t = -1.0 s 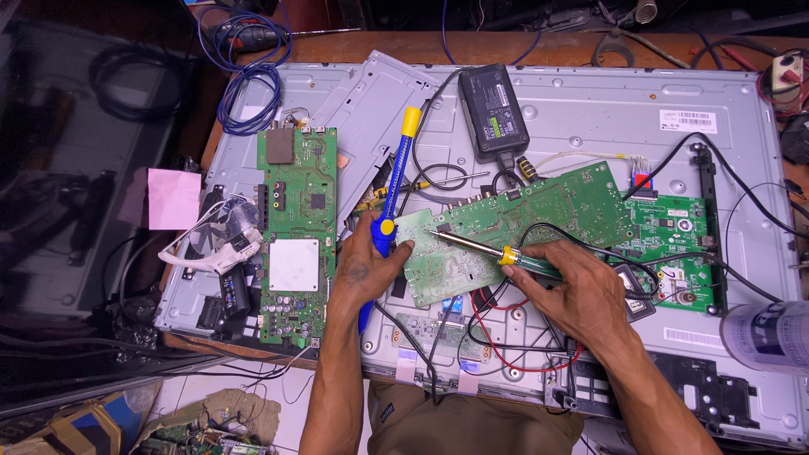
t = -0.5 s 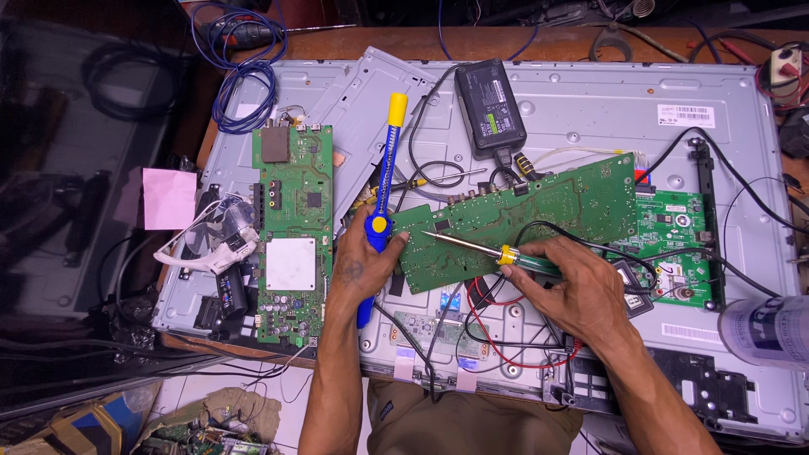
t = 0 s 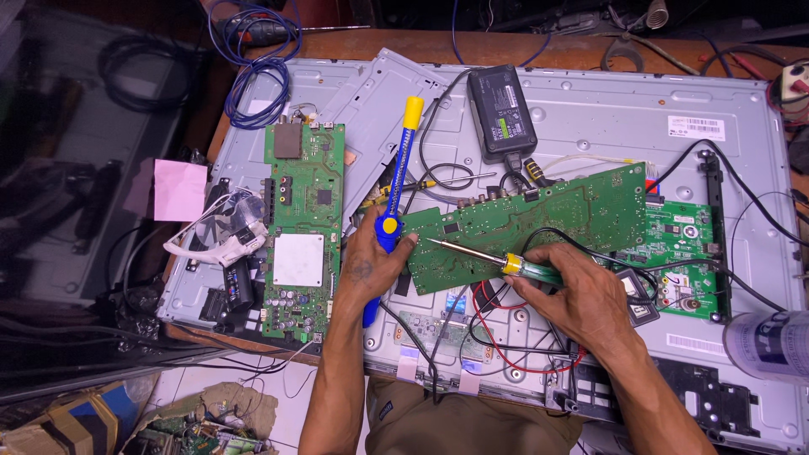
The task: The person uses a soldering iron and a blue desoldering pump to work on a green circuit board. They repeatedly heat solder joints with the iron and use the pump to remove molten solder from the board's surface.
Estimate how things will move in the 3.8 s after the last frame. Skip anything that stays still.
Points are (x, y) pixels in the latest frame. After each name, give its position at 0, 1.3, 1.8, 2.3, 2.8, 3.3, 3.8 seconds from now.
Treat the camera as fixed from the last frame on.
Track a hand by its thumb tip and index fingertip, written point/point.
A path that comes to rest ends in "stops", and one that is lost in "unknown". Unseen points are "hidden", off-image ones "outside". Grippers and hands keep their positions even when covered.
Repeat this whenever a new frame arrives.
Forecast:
soldering iron with yellow collar and green handle: (512, 264) (508, 267) (508, 262) (510, 246) (496, 230) (495, 229) (507, 232)
left hand: (411, 243)/(397, 224) (406, 246)/(394, 226) (410, 249)/(396, 223) (406, 256)/(396, 229) stops
right hand: (516, 282)/(530, 264) (511, 283)/(528, 271) (514, 277)/(524, 269) (520, 258)/(529, 245) (505, 249)/(517, 236) (509, 247)/(518, 235) (517, 245)/(531, 237)

